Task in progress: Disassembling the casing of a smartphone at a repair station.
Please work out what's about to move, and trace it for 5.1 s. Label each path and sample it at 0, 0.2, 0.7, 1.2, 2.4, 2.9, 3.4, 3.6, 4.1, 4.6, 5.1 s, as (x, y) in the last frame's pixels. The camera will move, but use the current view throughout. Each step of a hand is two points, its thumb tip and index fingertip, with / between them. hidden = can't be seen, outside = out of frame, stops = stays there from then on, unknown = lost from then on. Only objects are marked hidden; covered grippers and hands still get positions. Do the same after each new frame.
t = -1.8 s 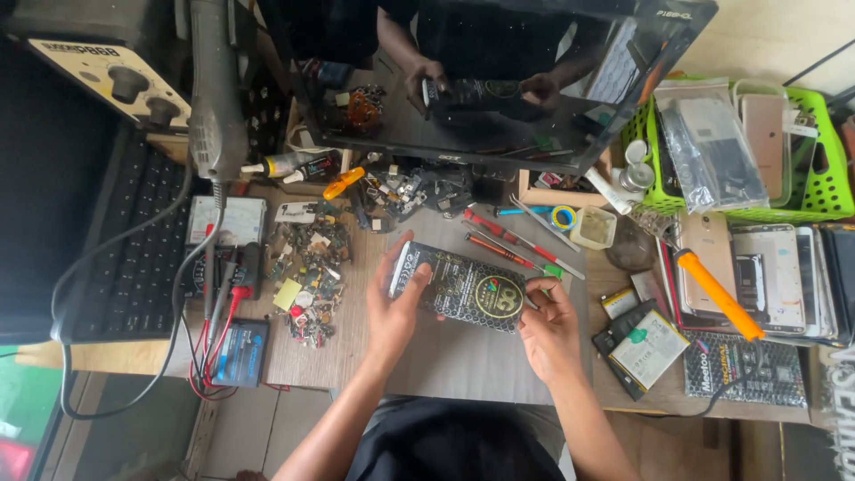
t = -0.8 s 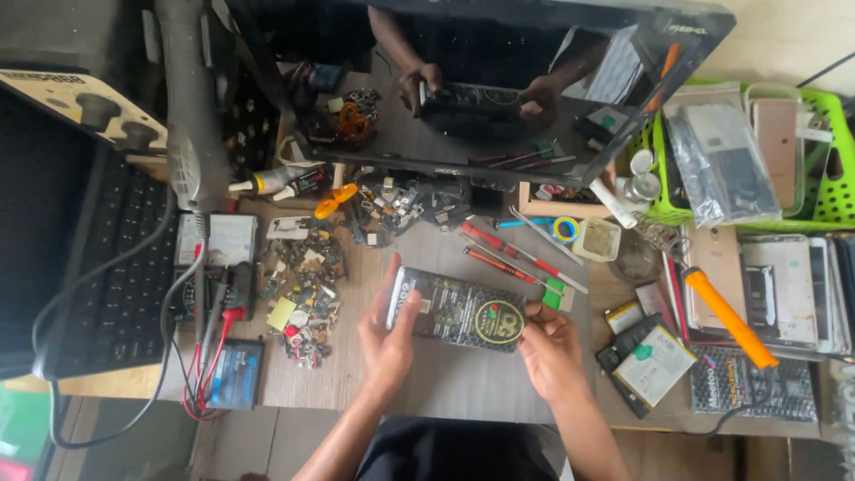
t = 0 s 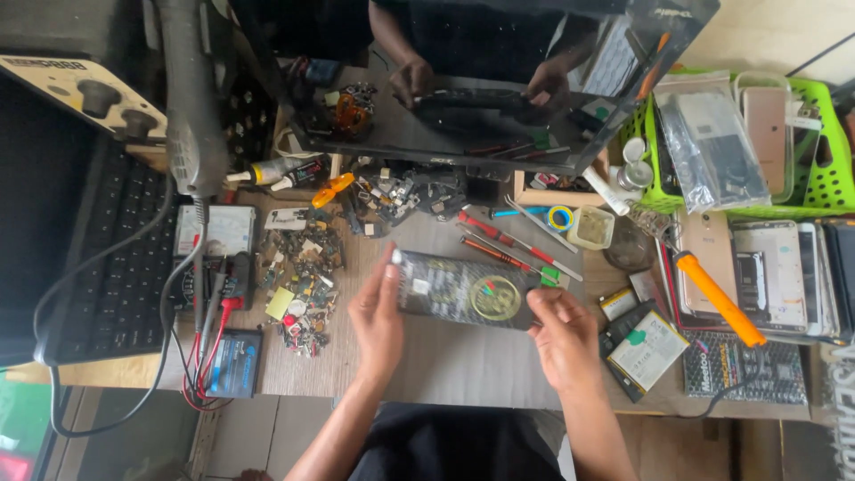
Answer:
printed bubble-wrap sleeve: (458, 291) (454, 294) (487, 305) (478, 307) (785, 191) stops
black smartphone: (529, 301) (523, 303) (575, 292) (420, 292) (421, 302) (438, 297) (444, 298) (446, 297) (428, 298) (421, 294) (477, 327)
left hand: (394, 272)/(389, 246) (390, 276)/(385, 248) (424, 298)/(430, 265) (449, 310)/(405, 263) (397, 300)/(447, 272) (425, 286)/(449, 267) (450, 306)/(442, 261) (453, 306)/(444, 260) (438, 298)/(428, 268) (429, 293)/(425, 272) (478, 363)/(459, 285)
right hand: (534, 299)/(538, 299) (588, 298)/(586, 304) (650, 323)/(645, 328) (476, 346)/(482, 291) unknown

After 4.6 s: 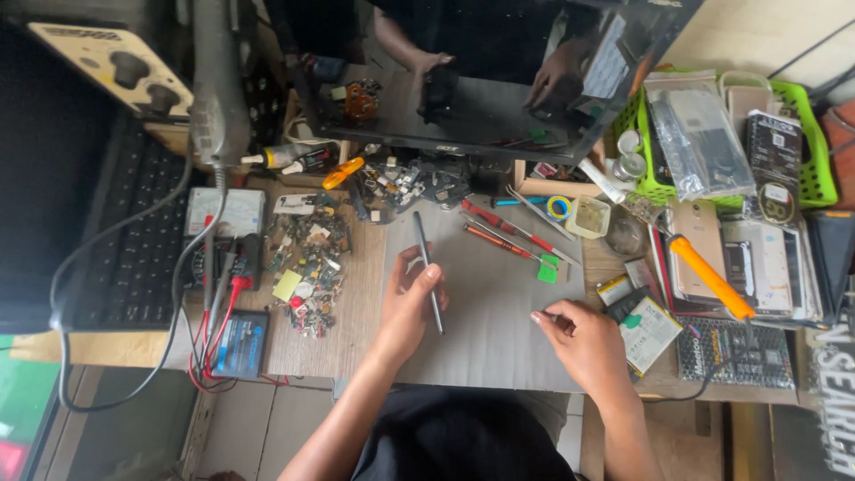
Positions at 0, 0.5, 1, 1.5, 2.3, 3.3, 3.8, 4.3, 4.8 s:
black smartphone: (427, 273) (481, 305) (462, 283) (439, 299) (446, 330) (443, 326) (443, 326) (446, 323) (435, 311)
tiny metal piece: hidden hidden hidden hidden hidden hidden hidden (309, 227) (378, 257)
left hand: (436, 269)/(431, 253) (484, 331)/(464, 263) (424, 271)/(417, 264) (445, 292)/(413, 261) (447, 304)/(406, 246) (446, 305)/(416, 253) (444, 306)/(419, 257) (448, 306)/(421, 254) (438, 305)/(405, 255)
right hand: (534, 321)/(539, 324) (506, 280)/(520, 302) (495, 298)/(486, 272) (420, 253)/(416, 235) (290, 234)/(290, 237) (306, 221)/(296, 221) (305, 230)/(303, 223) (307, 225)/(307, 220) (380, 259)/(382, 250)

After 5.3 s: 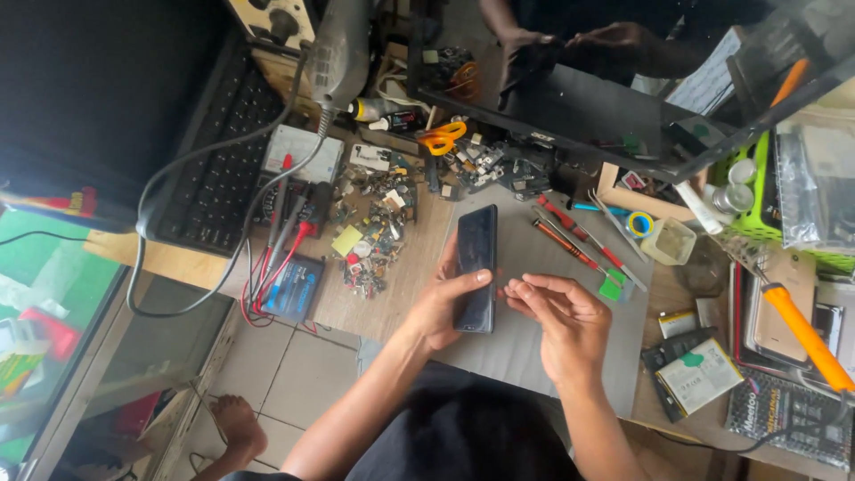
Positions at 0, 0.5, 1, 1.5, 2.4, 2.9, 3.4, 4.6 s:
black smartphone: (476, 269) (479, 265) (491, 269) (483, 265) (513, 268) (506, 263) (501, 260) (491, 257)
tiny metal piece: (502, 290) (522, 274) (537, 282) (513, 298) (547, 290) (532, 292) (530, 289) (528, 286)
left hand: (492, 275)/(468, 219) (483, 275)/(465, 226) (494, 259)/(513, 241) (500, 267)/(490, 268) (515, 284)/(492, 248) (515, 290)/(504, 241) (520, 289)/(497, 235) (521, 289)/(469, 236)
right hand: (523, 287)/(527, 275) (542, 282)/(546, 276) (561, 287)/(566, 279) (531, 302)/(534, 296) (561, 295)/(564, 289) (542, 305)/(548, 299) (541, 303)/(548, 297) (531, 298)/(539, 293)

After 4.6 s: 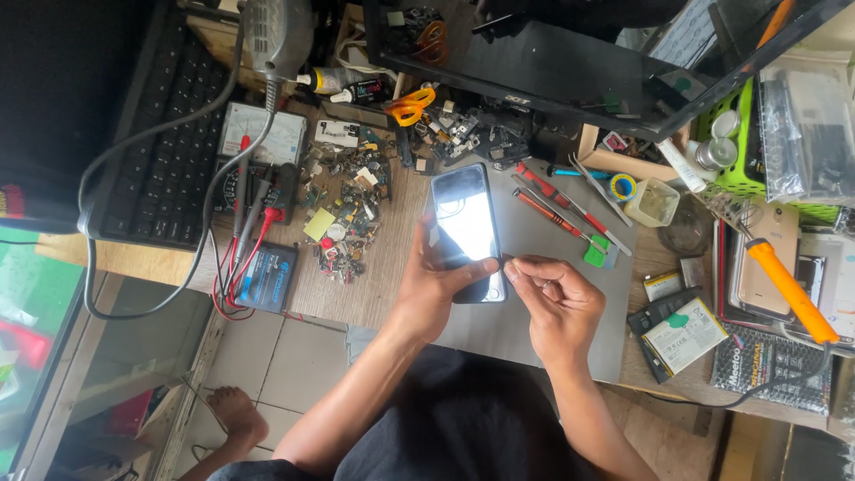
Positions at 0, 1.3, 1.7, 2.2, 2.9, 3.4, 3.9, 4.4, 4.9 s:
black smartphone: (468, 232) (475, 227) (470, 229) (488, 237) (490, 239) (488, 236) (482, 240) stops
left hand: (499, 265)/(444, 212) (505, 254)/(464, 203) (497, 260)/(461, 213) (493, 258)/(486, 229) (495, 265)/(488, 233) (505, 266)/(479, 223) (499, 261)/(476, 230) (499, 259)/(467, 233) (501, 258)/(464, 232)
right hand: (510, 273)/(518, 267) (521, 261)/(523, 251) (518, 263)/(519, 255) (517, 262)/(514, 254) (518, 262)/(511, 258) (525, 259)/(515, 255) (507, 262)/(511, 256) stops

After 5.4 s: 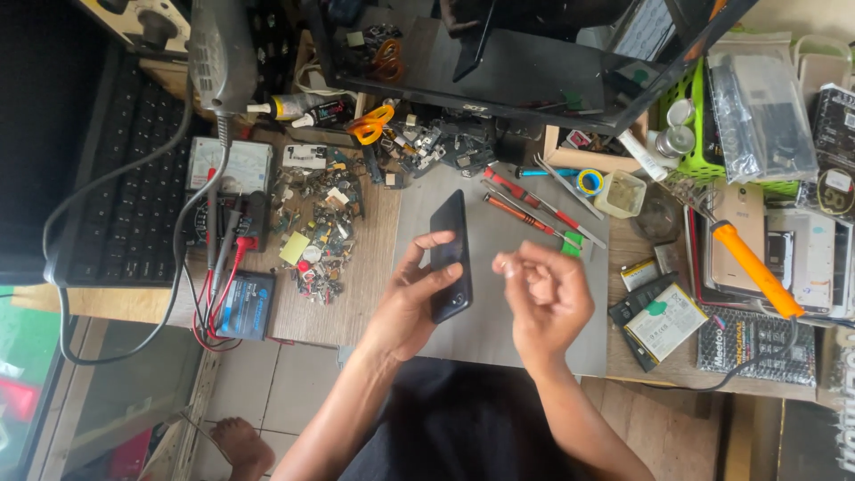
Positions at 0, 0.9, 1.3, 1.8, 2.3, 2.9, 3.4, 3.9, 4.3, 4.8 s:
black smartphone: (450, 257) (449, 274) (441, 276) (430, 280) (431, 281) (430, 282) (425, 286) (431, 291) stops
tiny metal piece: (504, 261) (499, 232) (477, 244) (461, 252) (464, 253) (449, 254) (446, 257) (447, 253) stops
left hand: (460, 272)/(446, 231) (466, 255)/(458, 247) (449, 253)/(444, 239) (439, 255)/(431, 242) (441, 253)/(434, 240) (435, 251)/(434, 241) (430, 256)/(432, 244) (437, 263)/(435, 251) (440, 263)/(436, 250) (448, 260)/(440, 247)
right hand: (508, 263)/(517, 251) (504, 232)/(514, 212) (483, 243)/(488, 236) (473, 249)/(481, 240) (473, 251)/(481, 244) (458, 254)/(466, 248) stops

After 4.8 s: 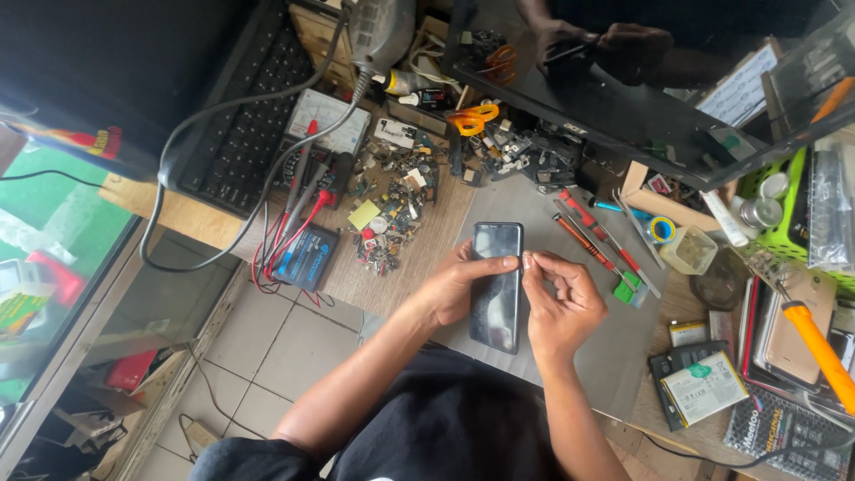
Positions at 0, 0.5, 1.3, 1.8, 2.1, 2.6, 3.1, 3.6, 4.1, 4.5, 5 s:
black smartphone: (497, 286) (497, 286) (494, 286) (493, 286) (495, 286) (496, 286) (492, 288) (465, 304) (459, 301) (452, 302) (477, 308)
tiny metal piece: (524, 255) (526, 256) (526, 255) (526, 253) (528, 254) (538, 259) (547, 235) hidden hidden hidden hidden
black glue tube with white cap: (427, 99) (427, 99) (427, 99) (427, 99) (427, 99) (427, 99) (427, 99) (427, 99) (426, 96) (455, 166) (489, 249)
left hand: (520, 261)/(511, 248) (522, 262)/(510, 250) (523, 259)/(512, 249) (520, 260)/(509, 248) (523, 258)/(513, 246) (523, 262)/(514, 250) (516, 266)/(503, 255) (479, 270)/(468, 268) (471, 266)/(465, 267) (455, 263)/(465, 255) (501, 300)/(497, 244)
right hand: (527, 259)/(537, 257) (529, 259)/(540, 258) (531, 257)/(539, 258) (532, 257)/(541, 256) (533, 256)/(545, 254) (548, 257)/(561, 254) (549, 241)/(547, 232) (430, 196)/(424, 192) (401, 127)/(402, 114) (399, 83)/(410, 83) (528, 255)/(526, 258)

